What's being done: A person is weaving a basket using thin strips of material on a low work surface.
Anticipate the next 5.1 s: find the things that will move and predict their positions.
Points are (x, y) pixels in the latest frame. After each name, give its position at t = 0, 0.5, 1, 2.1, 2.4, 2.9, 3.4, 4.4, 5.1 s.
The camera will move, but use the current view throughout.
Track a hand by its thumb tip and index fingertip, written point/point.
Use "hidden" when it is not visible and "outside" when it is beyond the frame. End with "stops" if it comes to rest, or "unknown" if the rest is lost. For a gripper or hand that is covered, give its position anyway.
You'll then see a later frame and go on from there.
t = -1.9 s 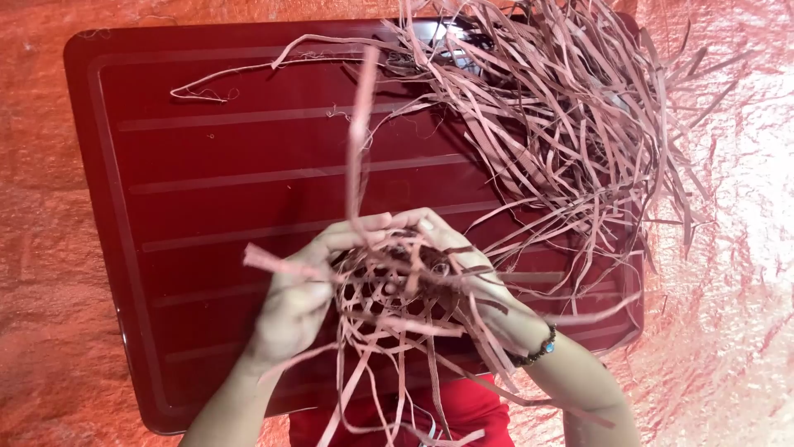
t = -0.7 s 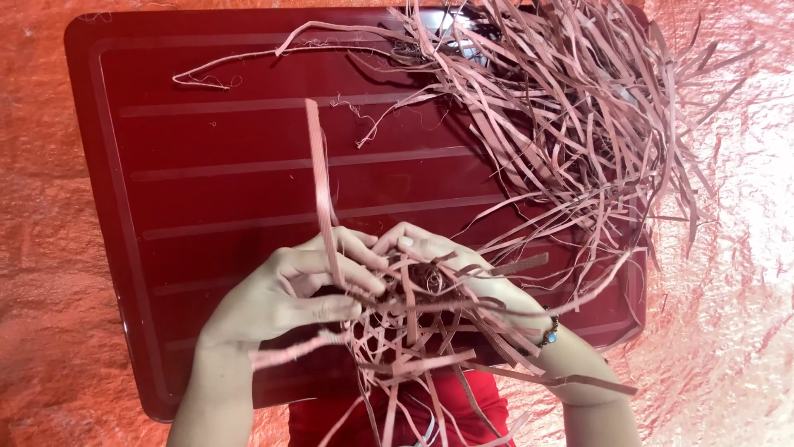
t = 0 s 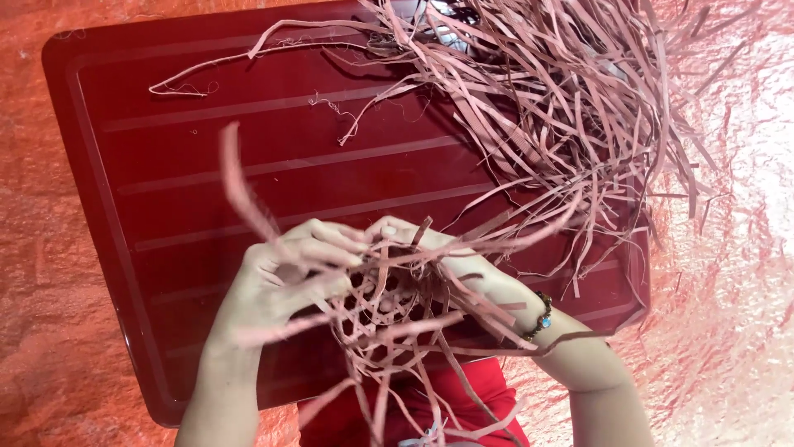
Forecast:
partly woven pink basket: (390, 304) (390, 268) (393, 253) (380, 216) (374, 227) (367, 234) (347, 231) (344, 235) (354, 242)
left hand: (350, 285)/(358, 264) (319, 247)/(372, 199) (338, 241)/(372, 195) (317, 234)/(330, 195) (316, 245)/(312, 188) (383, 314)/(354, 208) (317, 271)/(302, 184) (315, 264)/(307, 191) (301, 259)/(327, 206)
right hand: (382, 245)/(351, 256) (414, 202)/(381, 205) (421, 188)/(389, 195) (395, 288)/(431, 164) (411, 289)/(424, 145) (423, 266)/(390, 180) (388, 273)/(380, 190) (399, 273)/(429, 224) (430, 258)/(426, 230)

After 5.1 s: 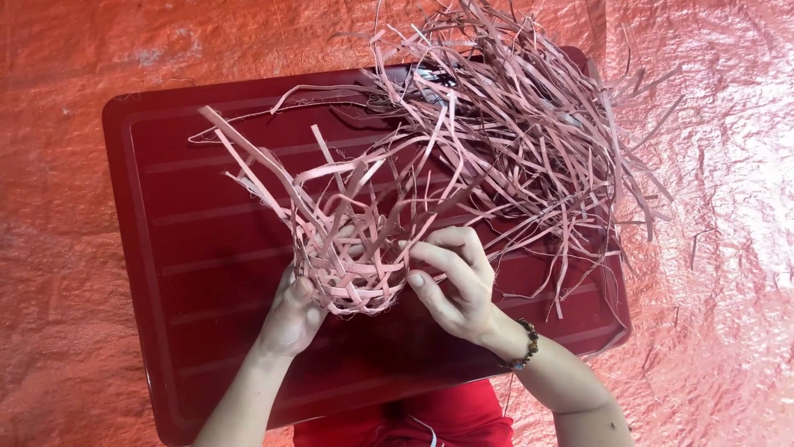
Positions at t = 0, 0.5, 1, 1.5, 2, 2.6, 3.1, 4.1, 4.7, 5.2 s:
partly woven pink basket: (352, 261) (349, 258) (339, 250) (343, 260) (357, 274) (371, 251) (352, 269) (377, 238) (371, 252) (369, 255)
left hand: (306, 277)/(329, 233) (340, 287)/(313, 219) (320, 275)/(305, 212) (286, 281)/(309, 237) (291, 278)/(315, 276) (298, 268)/(292, 260) (276, 282)/(278, 296) (349, 293)/(337, 280) (396, 325)/(352, 280) (370, 292)/(351, 287)
right hand: (417, 271)/(413, 247) (416, 256)/(416, 242) (420, 258)/(421, 229) (438, 260)/(438, 242) (403, 330)/(404, 195) (396, 274)/(414, 196) (365, 309)/(388, 213) (375, 292)/(424, 206) (390, 279)/(404, 197) (389, 296)/(422, 200)

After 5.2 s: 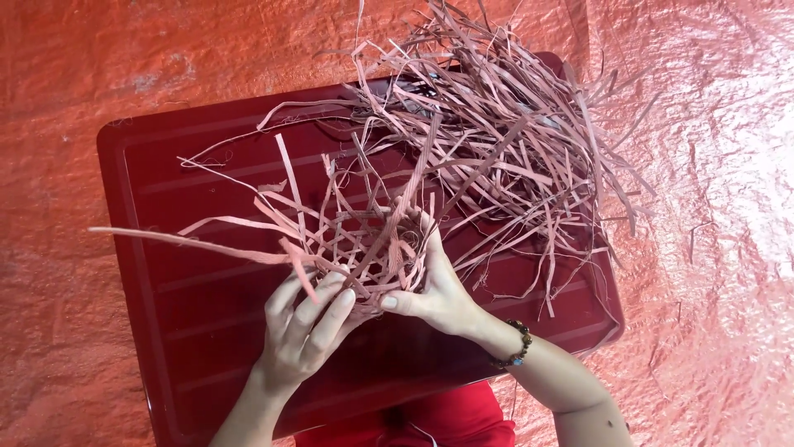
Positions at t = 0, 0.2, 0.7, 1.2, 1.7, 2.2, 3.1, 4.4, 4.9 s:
partly woven pink basket: (365, 261) (365, 259) (366, 261) (371, 264) (354, 271) (355, 268) (353, 264) (358, 273) (355, 278)
left hand: (368, 297)/(348, 293) (367, 304)/(338, 293) (346, 286)/(348, 291) (372, 319)/(337, 283) (355, 324)/(287, 261) (360, 318)/(295, 263) (363, 309)/(298, 269) (360, 325)/(300, 280) (362, 329)/(313, 289)
right hand: (385, 300)/(414, 205) (394, 300)/(401, 203) (440, 271)/(456, 238) (434, 309)/(426, 306) (397, 292)/(396, 297) (400, 300)/(397, 297) (390, 291)/(392, 296) (389, 334)/(402, 243) (391, 326)/(393, 250)

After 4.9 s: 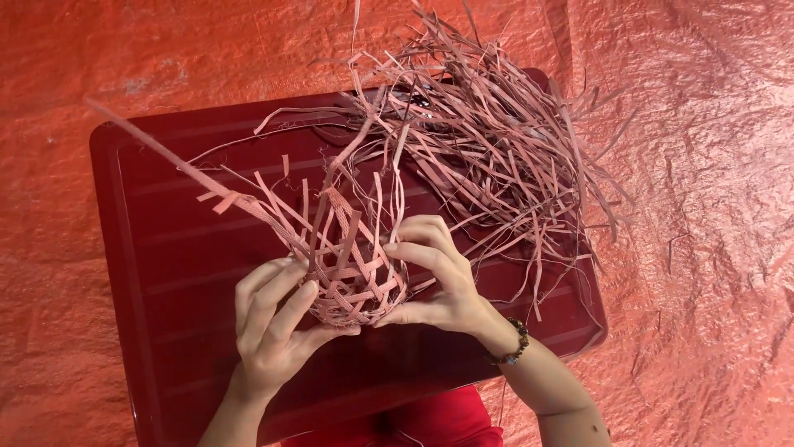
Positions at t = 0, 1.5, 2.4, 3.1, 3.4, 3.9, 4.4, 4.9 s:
partly woven pink basket: (351, 277) (344, 278) (334, 284) (341, 291) (333, 290) (313, 290) stops
left hand: (356, 328)/(310, 287) (359, 305)/(357, 287) (378, 328)/(356, 295) (326, 295)/(336, 290) (316, 284)/(329, 283) (329, 296)/(328, 286) (333, 294)/(328, 292) (337, 294)/(328, 290)
right hand: (386, 324)/(389, 250) (371, 297)/(372, 290) (390, 310)/(393, 285) (389, 309)/(381, 309) (374, 305)/(360, 306) (355, 316)/(344, 308) (354, 321)/(336, 305) (352, 315)/(350, 305)

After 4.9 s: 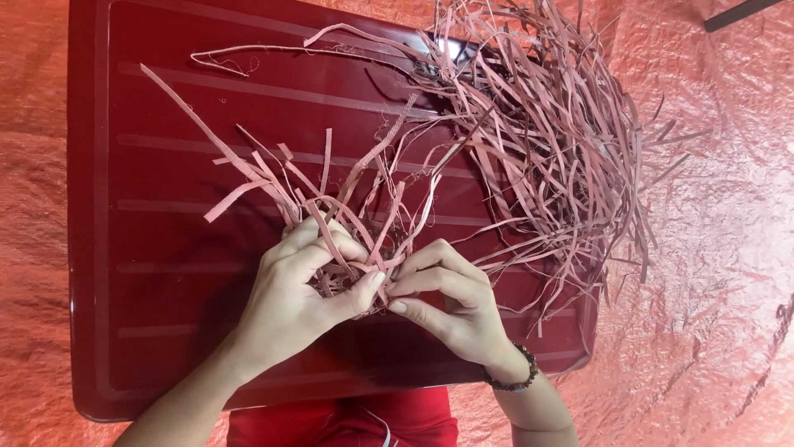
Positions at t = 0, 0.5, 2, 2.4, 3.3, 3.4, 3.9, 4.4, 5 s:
partly woven pink basket: (352, 263) (356, 262) (394, 238) (387, 234) (385, 228) (383, 228) (381, 231) (379, 236) (372, 234)
left hand: (378, 277)/(368, 269) (387, 288)/(362, 269) (379, 289)/(355, 274) (382, 271)/(392, 273) (398, 273)/(410, 279) (398, 283)/(407, 283) (395, 282)/(393, 275) (389, 273)/(381, 274) (383, 272)/(375, 278)
right hand: (392, 305)/(392, 294) (396, 307)/(396, 291) (415, 283)/(410, 260) (397, 293)/(411, 257) (396, 288)/(409, 251) (402, 290)/(409, 251) (408, 299)/(409, 258) (408, 296)/(409, 258) (402, 289)/(403, 256)

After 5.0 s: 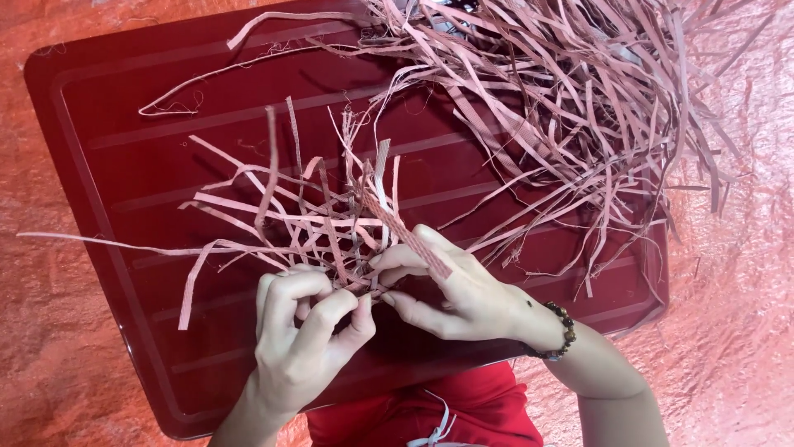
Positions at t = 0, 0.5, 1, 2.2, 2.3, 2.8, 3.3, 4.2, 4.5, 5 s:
partly woven pink basket: (341, 251) (343, 245) (341, 245) (349, 257) (351, 259) (356, 257) (359, 250) (363, 254) (369, 250) (368, 259)
left hand: (362, 287)/(351, 298) (361, 288)/(360, 293) (363, 284)/(365, 292) (360, 267)/(375, 264) (364, 272)/(380, 268) (354, 263)/(368, 267) (373, 274)/(390, 272) (377, 300)/(361, 285) (392, 300)/(376, 292) (385, 307)/(371, 277)
right hand: (390, 298)/(379, 266) (389, 297)/(376, 265) (391, 295)/(380, 252) (410, 280)/(412, 238) (410, 282)/(411, 236) (409, 284)/(412, 232) (406, 277)/(412, 227) (446, 225)/(428, 211) (454, 256)/(445, 266) (494, 320)/(495, 311)

